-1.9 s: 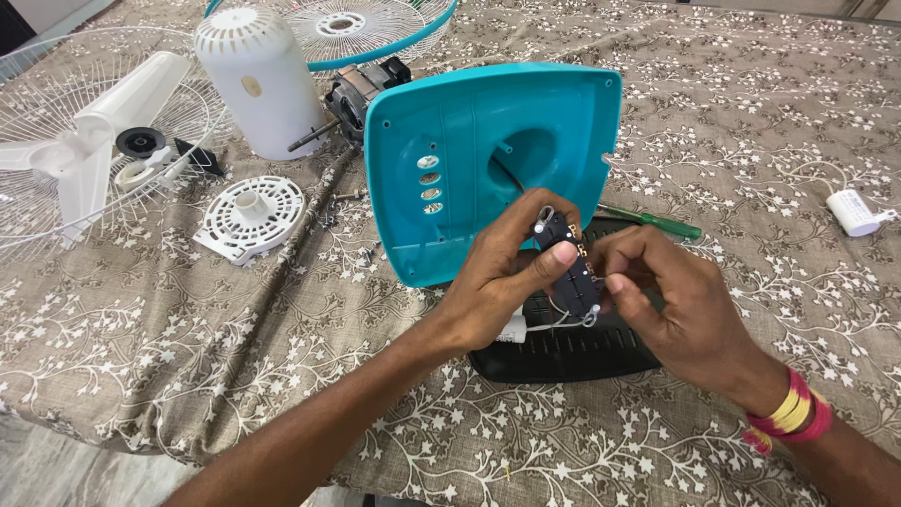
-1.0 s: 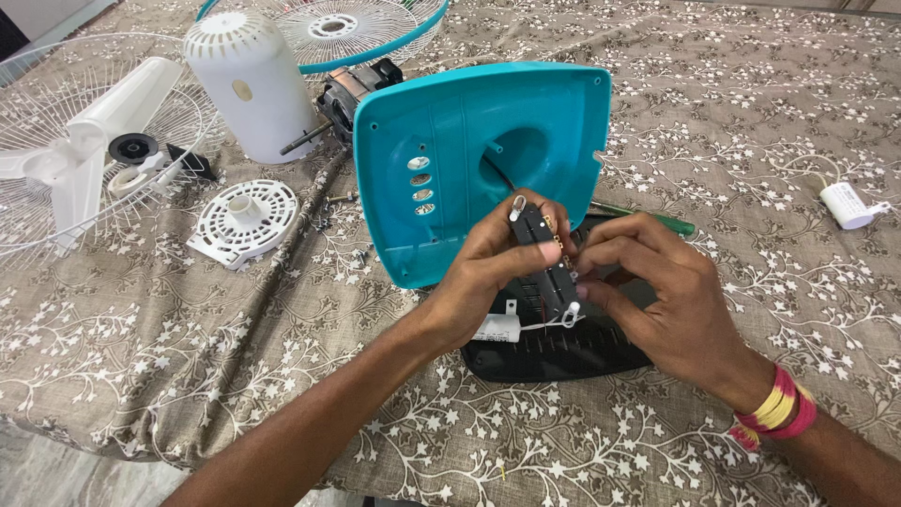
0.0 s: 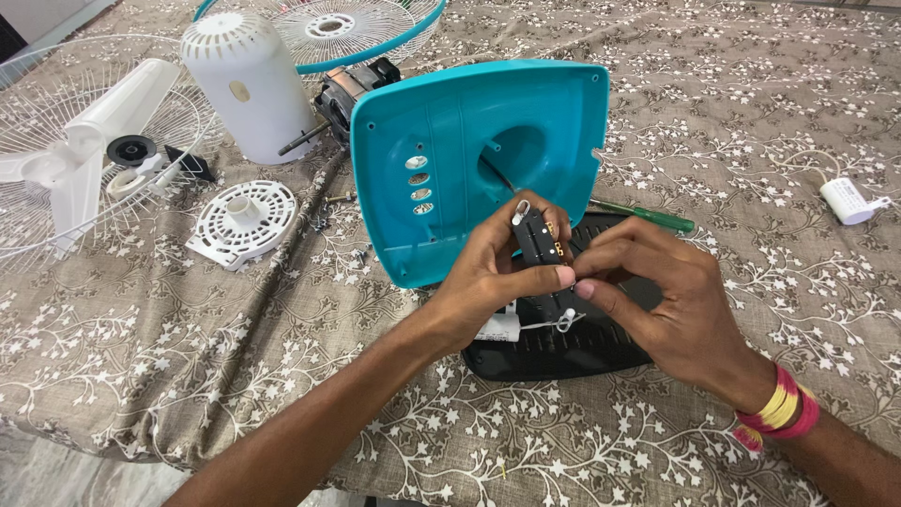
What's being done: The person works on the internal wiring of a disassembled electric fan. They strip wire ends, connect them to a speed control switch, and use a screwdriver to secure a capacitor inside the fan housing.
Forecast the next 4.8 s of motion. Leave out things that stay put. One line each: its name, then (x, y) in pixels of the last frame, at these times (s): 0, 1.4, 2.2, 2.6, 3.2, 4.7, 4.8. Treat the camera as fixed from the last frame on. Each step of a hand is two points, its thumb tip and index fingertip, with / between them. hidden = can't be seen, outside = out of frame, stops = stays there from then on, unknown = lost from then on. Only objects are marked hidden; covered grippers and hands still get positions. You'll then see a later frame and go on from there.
black push-button speed switch: (543, 261) (534, 252) (424, 205) hidden hidden (439, 361) (439, 361)
green-handled screwdriver: (650, 215) (650, 215) (650, 215) (647, 216) (623, 226) (614, 235) (613, 234)
left hand: (569, 280)/(556, 235) (553, 275)/(549, 233) (451, 165)/(441, 182) (515, 264)/(493, 257) (460, 329)/(471, 293) (250, 206)/(268, 189) (246, 205)/(263, 191)
right hand: (582, 289)/(579, 271) (609, 266)/(608, 260) (661, 205)/(651, 194) (638, 230)/(638, 204) (631, 237)/(633, 211) (625, 244)/(629, 215) (625, 243)/(628, 214)

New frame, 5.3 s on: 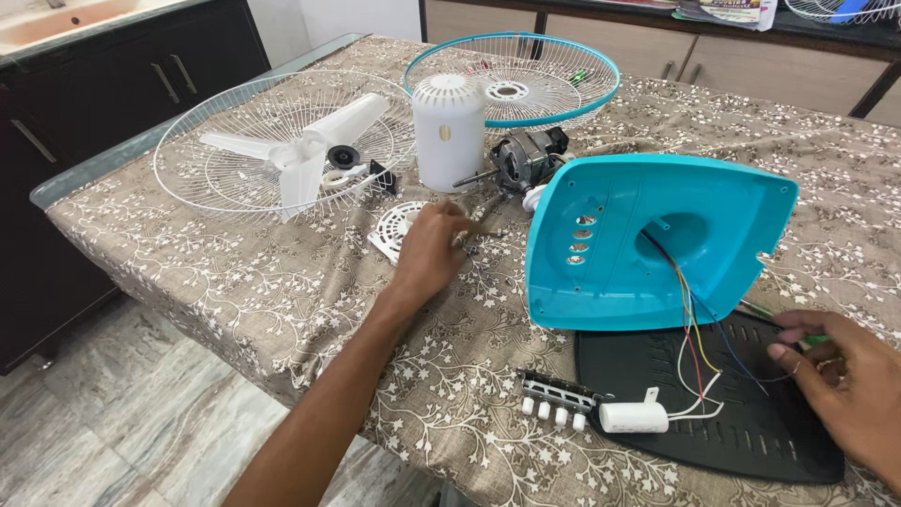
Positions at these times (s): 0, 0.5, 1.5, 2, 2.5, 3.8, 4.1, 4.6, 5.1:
white cylindrical capacitor: (633, 417) (633, 417) (633, 417) (633, 417) (757, 344) (695, 415) (702, 418) (692, 428) (692, 428)
teal fan base housing: (655, 241) (656, 244) (764, 244) (748, 245) (761, 266) (666, 229) (668, 236) (669, 228) (669, 228)
green-handled screwdriver: (797, 332) (871, 326) stops
left hand: (457, 250)/(484, 231) (545, 305)/(550, 226) (624, 275)/(615, 241) (624, 269)/(601, 256) (657, 340)/(648, 281) (567, 245)/(550, 194) (594, 235)/(554, 171) (509, 179)/(515, 181) (501, 279)/(514, 275)
right hand: (781, 354)/(789, 325) (790, 277)/(793, 237) (900, 302)/outside (788, 294)/(772, 243) (784, 303)/(770, 268) (732, 368)/(712, 323) (735, 379)/(689, 319) (791, 379)/(759, 336) (709, 388)/(700, 365)

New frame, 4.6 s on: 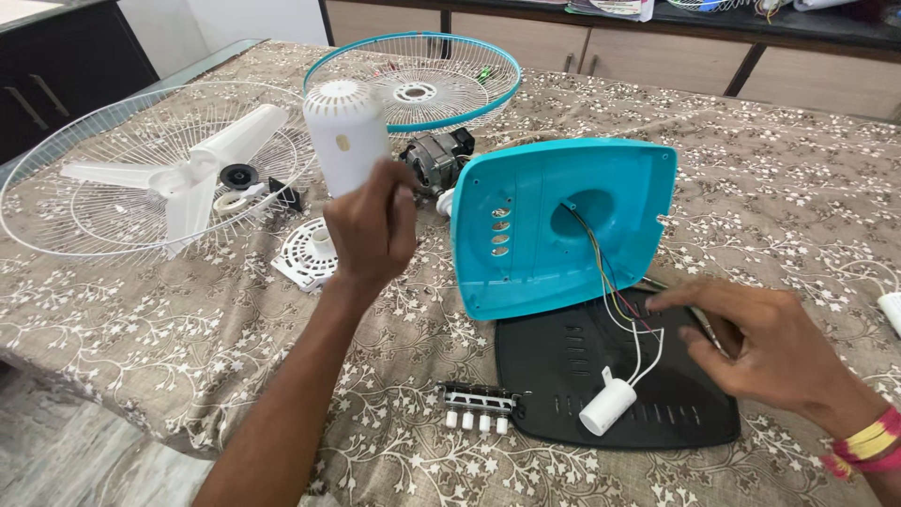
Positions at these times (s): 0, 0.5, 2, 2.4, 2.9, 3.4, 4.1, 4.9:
white cylindrical capacitor: (608, 406) (608, 406) (587, 255) (580, 230) stops
left hand: (402, 184)/(408, 185) (418, 287)/(430, 281) (557, 249)/(558, 246) (574, 216)/(576, 209) (580, 215)/(572, 204) (587, 207)/(576, 195) (580, 209)/(580, 191) (583, 209)/(566, 196)
right hand: (690, 344)/(660, 307) (622, 365)/(612, 343) (591, 280)/(623, 231) (578, 248)/(619, 202) stops

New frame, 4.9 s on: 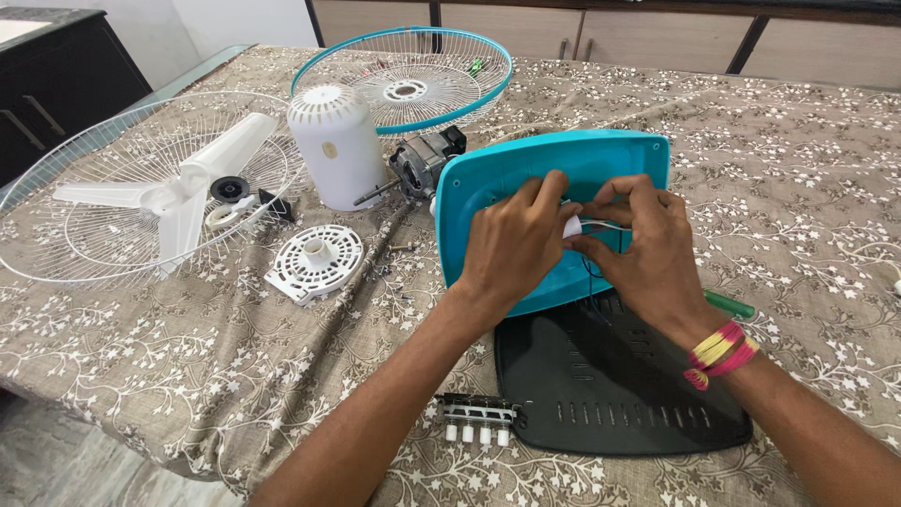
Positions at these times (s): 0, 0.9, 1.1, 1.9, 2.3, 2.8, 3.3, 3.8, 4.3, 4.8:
green-handled screwdriver: (722, 301) (722, 301) (722, 301) (722, 301) (722, 301) (722, 301) (722, 301) (695, 295) (698, 205) (602, 232)
left hand: (573, 208)/(554, 196) (551, 200)/(561, 192) (556, 212)/(559, 196) (558, 216)/(559, 192) (557, 215)/(559, 191) (557, 208)/(558, 190) (554, 208)/(561, 194) (555, 205)/(561, 191) (543, 209)/(559, 186) (544, 209)/(561, 185)
right hand: (572, 244)/(605, 200) (561, 247)/(593, 206) (562, 242)/(597, 201) (566, 245)/(598, 205) (564, 248)/(598, 206) (566, 245)/(597, 203) (663, 185)/(695, 164) (708, 308)/(712, 290) (723, 204)/(717, 190) (630, 245)/(625, 229)

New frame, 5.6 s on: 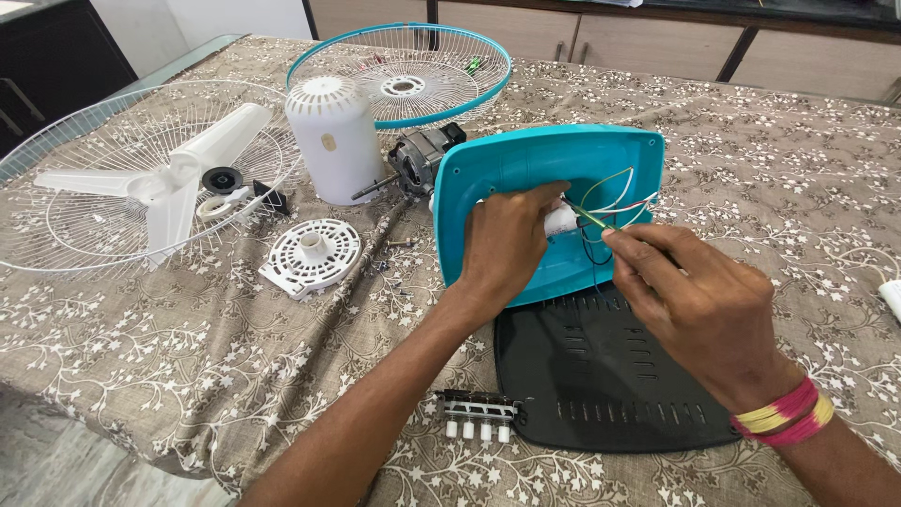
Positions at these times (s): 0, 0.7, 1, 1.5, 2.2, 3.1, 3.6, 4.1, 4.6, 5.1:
green-handled screwdriver: (598, 223) (583, 227) (598, 230) (602, 222) (601, 226) (586, 221) (584, 230) (591, 225) (582, 213) (576, 210)
left hand: (546, 206)/(563, 183) (548, 208)/(563, 187) (549, 209)/(563, 188) (540, 211)/(561, 187) (566, 232)/(560, 185) stops
right hand: (615, 265)/(609, 238) (589, 255)/(603, 237) (583, 248)/(611, 223) (599, 230)/(625, 217) (594, 232)/(619, 223) (596, 234)/(625, 241) (579, 239)/(606, 236) (592, 234)/(617, 222) (594, 206)/(604, 234) (582, 225)/(611, 239)

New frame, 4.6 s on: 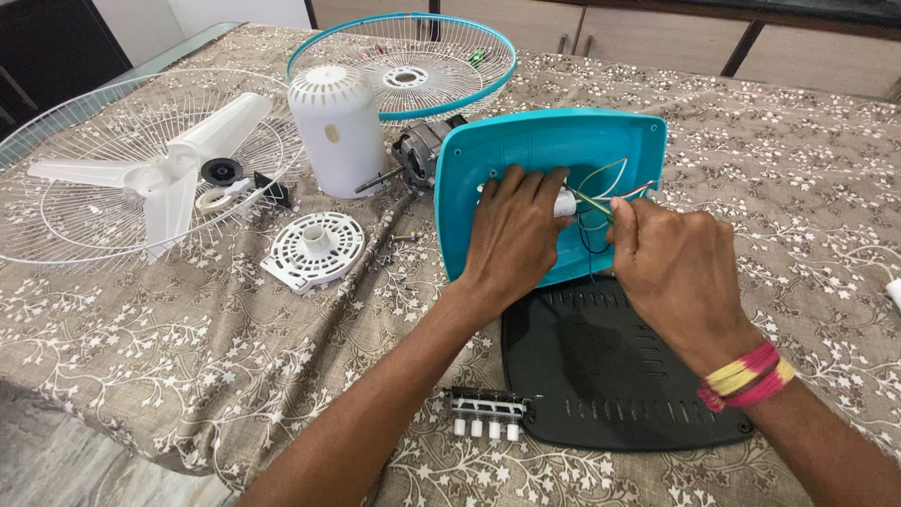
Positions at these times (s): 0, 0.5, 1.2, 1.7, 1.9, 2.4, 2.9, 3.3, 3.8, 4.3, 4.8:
white cylindrical capacitor: (563, 203) (570, 203) (561, 200) (561, 200) (561, 200) (561, 200) (561, 200) (561, 200) (554, 163) (554, 205) (566, 200)
green-handled screwdriver: (600, 207) (592, 205) (597, 200) (603, 197) (600, 191) (600, 195) (594, 190) (617, 181) (582, 192) (580, 226) (612, 194)
left hand: (568, 223)/(564, 172) (571, 223)/(568, 173) (543, 181)/(531, 148) (498, 196)/(503, 165) (482, 191)/(503, 166) (483, 205)/(501, 161) (486, 203)/(504, 162) (487, 198)/(498, 155) (487, 201)/(503, 162) (486, 202)/(500, 162) (486, 205)/(508, 172)
right hand: (607, 201)/(615, 230) (593, 220)/(623, 234) (593, 219)/(617, 204) (610, 223)/(621, 201) (623, 227)/(620, 192) (603, 214)/(629, 219) (611, 192)/(611, 204) (624, 182)/(610, 207) (547, 198)/(559, 149) (588, 216)/(548, 194) (619, 197)/(623, 192)

